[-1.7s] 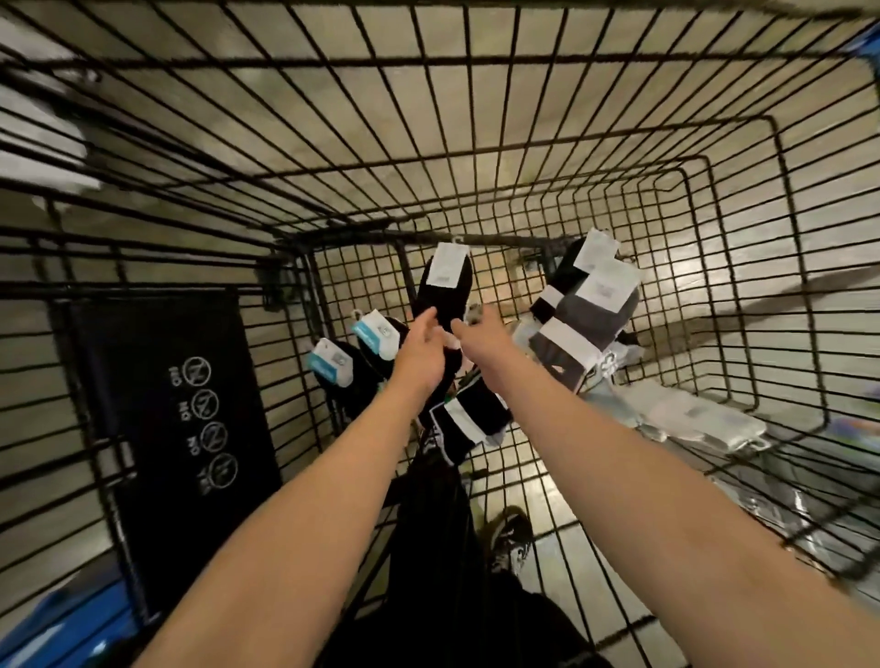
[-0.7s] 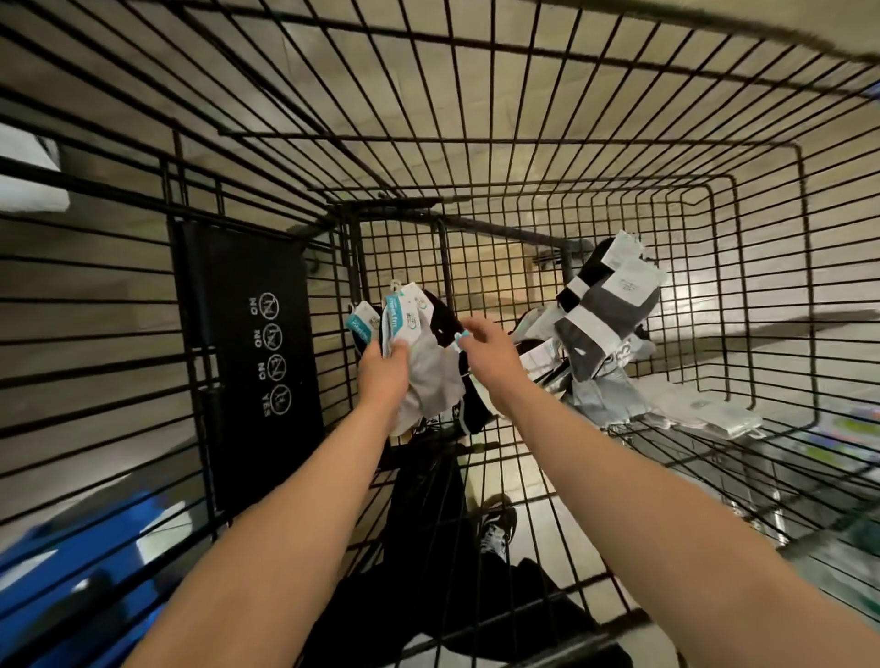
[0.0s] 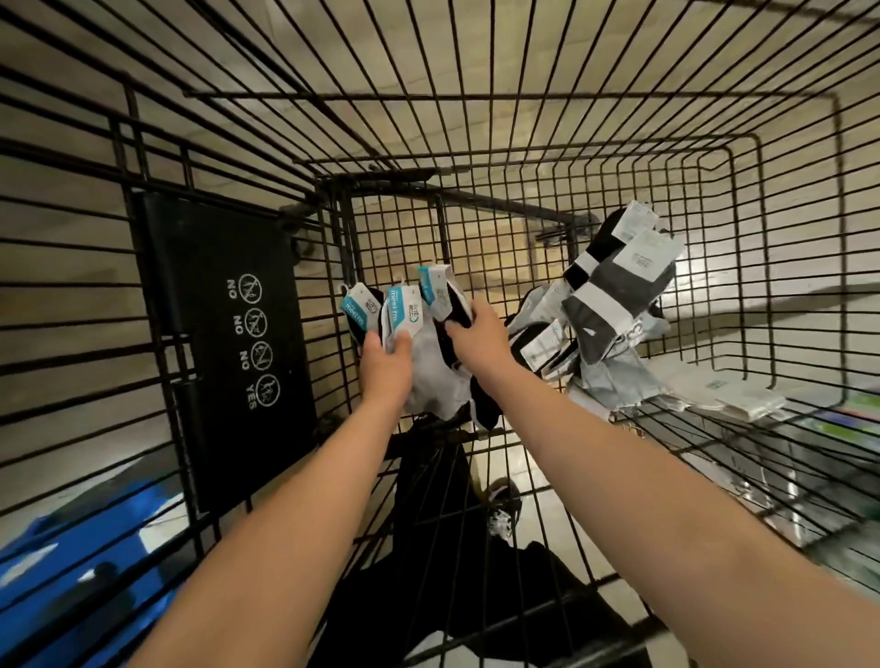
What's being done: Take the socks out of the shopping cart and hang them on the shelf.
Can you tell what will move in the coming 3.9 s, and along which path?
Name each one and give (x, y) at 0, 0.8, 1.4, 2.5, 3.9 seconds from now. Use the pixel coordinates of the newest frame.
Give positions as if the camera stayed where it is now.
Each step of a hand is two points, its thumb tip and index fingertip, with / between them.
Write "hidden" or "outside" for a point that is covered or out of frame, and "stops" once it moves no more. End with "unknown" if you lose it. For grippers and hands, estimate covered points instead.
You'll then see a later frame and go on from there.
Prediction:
light gray sock pack with teal label: (419, 351) outside outside outside outside
black sock pack with teal label: (451, 314) (752, 379) outside outside hidden
left hand: (398, 332)/(389, 327) (815, 354)/(768, 350) outside outside outside
right hand: (449, 324)/(453, 314) outside outside outside outside

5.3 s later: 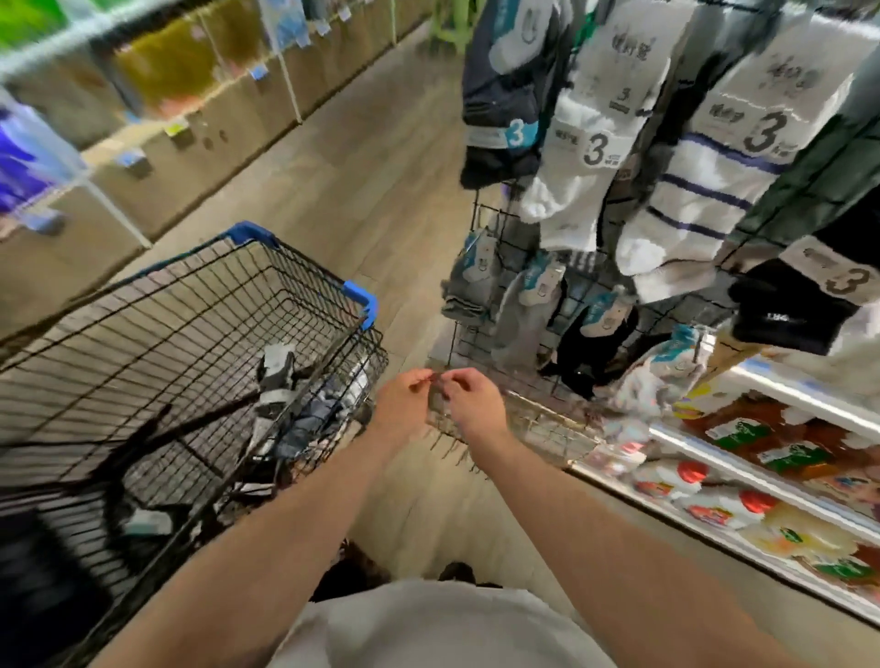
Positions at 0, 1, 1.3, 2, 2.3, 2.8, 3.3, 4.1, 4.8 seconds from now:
dark gray and black sock pack with teal label: hidden (229, 456) (229, 456) (210, 473) (168, 467) (184, 480) (192, 475) (142, 426) (327, 401)
black and light gray sock pack with teal label: hidden hidden hidden (237, 428) (237, 428) (241, 450) (230, 464) (194, 410) (392, 399)
left hand: (426, 386)/(438, 382) (194, 425)/(199, 417) (211, 466)/(221, 464) (211, 473)/(206, 465) (186, 457)/(188, 455) (191, 476)/(198, 478) (207, 470)/(214, 469) (175, 411)/(182, 408) (340, 371)/(338, 366)
right hand: (447, 384)/(438, 383) (222, 403)/(221, 405) (243, 448)/(264, 438) (223, 464)/(230, 456) (190, 446)/(183, 461) (227, 457)/(252, 440) (220, 467)/(235, 457) (165, 401)/(213, 397) (395, 369)/(401, 362)

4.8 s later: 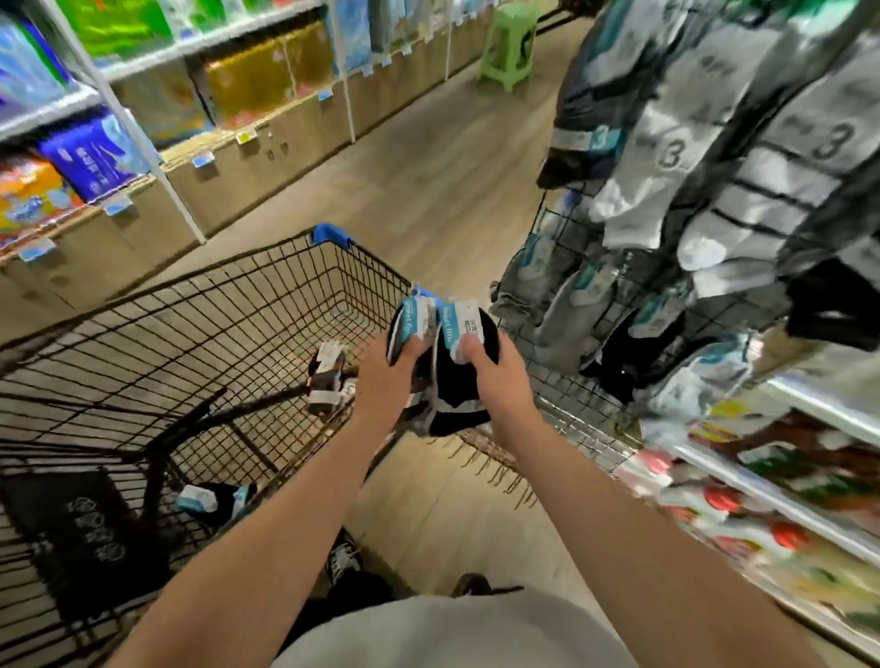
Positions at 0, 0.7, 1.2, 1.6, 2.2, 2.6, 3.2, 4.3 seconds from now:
dark gray and black sock pack with teal label: (411, 355) (488, 403) (489, 373) (492, 373) (493, 377) (503, 370) (500, 359) (455, 321)
black and light gray sock pack with teal label: (462, 365) (531, 413) (516, 375) (511, 356) (511, 341) (511, 341) hidden hidden
left hand: (417, 335)/(413, 334) (484, 392)/(483, 390) (483, 368)/(482, 364) (488, 366)/(491, 365) (492, 367)/(496, 364) (496, 366)/(495, 358) (493, 349)/(492, 345) (300, 386)/(310, 385)
right hand: (468, 337)/(470, 334) (537, 400)/(536, 396) (520, 374)/(523, 366) (515, 354)/(517, 351) (509, 373)/(508, 366) (516, 370)/(518, 360) (511, 356)/(512, 354) (317, 353)/(310, 350)

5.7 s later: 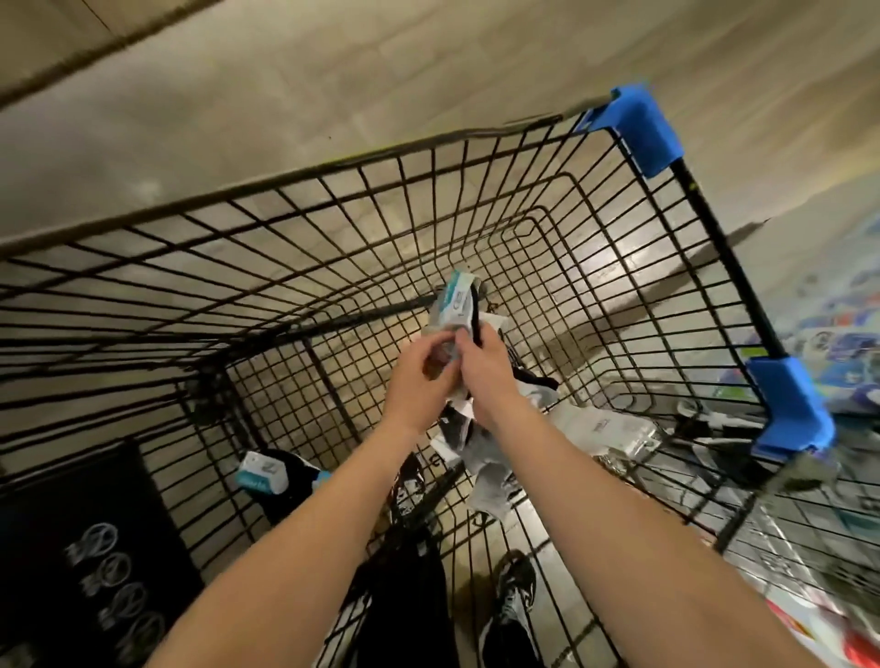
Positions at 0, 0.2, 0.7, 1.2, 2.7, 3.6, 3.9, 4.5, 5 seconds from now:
black sock pack with teal label and band: (285, 485) (285, 485) (285, 485) (325, 476) outside (845, 593) (825, 544) (869, 568) hidden
gray and black sock pack with teal label: (455, 324) (424, 367) (285, 513) (294, 505) outside (796, 584) (789, 553) (785, 590) (820, 567)
left hand: (460, 359)/(456, 335) (391, 374)/(384, 355) (270, 499)/(267, 493) (274, 499)/(276, 501) outside (809, 579)/(795, 541) (799, 543)/(790, 515) (789, 576)/(781, 548) (822, 558)/(805, 523)
right hand: (456, 329)/(448, 320) (439, 354)/(422, 348) (318, 474)/(315, 456) (297, 477)/(314, 451) outside (878, 595)/(874, 576) (829, 554)/(844, 531) (820, 605)/(828, 587) (858, 582)/(863, 563)

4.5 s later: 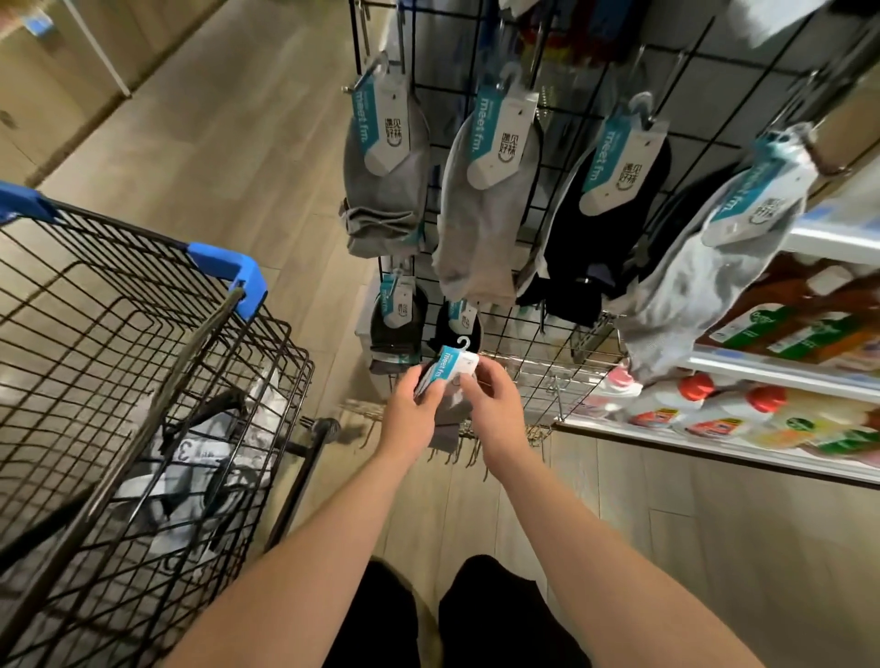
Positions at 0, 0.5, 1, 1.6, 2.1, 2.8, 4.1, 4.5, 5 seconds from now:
gray and black sock pack with teal label: (448, 390) (463, 354) (462, 336) stops
white and black sock pack with white label: hidden hidden hidden hidden hidden hidden (4, 511) (0, 503) (60, 545)
left hand: (440, 378)/(435, 366) (451, 346)/(436, 336) (449, 332)/(443, 323) (404, 363)/(410, 357) outside (59, 522)/(74, 510) outside/(39, 481) outside (39, 536)/(39, 529)
right hand: (464, 377)/(462, 361) (477, 340)/(482, 327) (476, 328)/(483, 313) (446, 366)/(433, 362) (50, 474)/(18, 478) (77, 458)/(102, 460) (1, 498)/(26, 502) (44, 481)/(16, 490) (88, 494)/(114, 479)

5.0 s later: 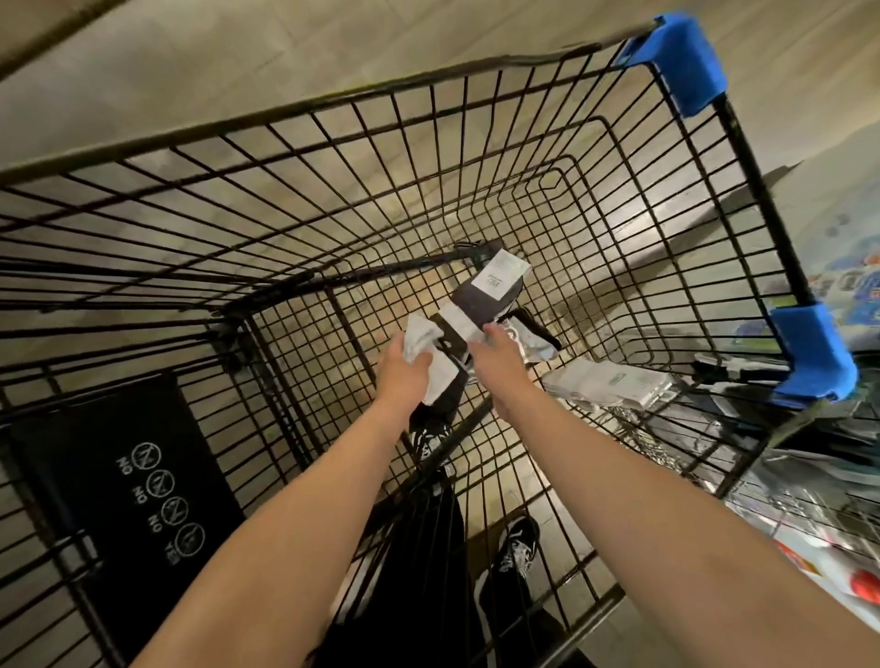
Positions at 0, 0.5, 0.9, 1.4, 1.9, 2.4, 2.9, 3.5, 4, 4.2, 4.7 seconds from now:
charcoal and black sock pack with white label: (481, 299) (481, 299) (481, 299) (484, 300) (467, 332) (548, 393) outside outside outside (863, 579) (872, 525)
white and black sock pack with white label: (430, 365) (427, 374) (441, 353) (432, 331) (398, 320) (498, 402) outside outside outside (869, 607) (850, 577)
left hand: (427, 352)/(414, 332) (414, 392)/(387, 353) (443, 336)/(441, 333) (435, 307)/(431, 298) (400, 311)/(377, 297) (522, 375)/(510, 359) outside outside outside outside (879, 570)/outside
right hand: (467, 344)/(471, 332) (466, 349)/(463, 335) (457, 338)/(454, 319) (466, 303)/(489, 305) (470, 318)/(478, 285) (569, 392)/(562, 348) outside outside outside outside outside

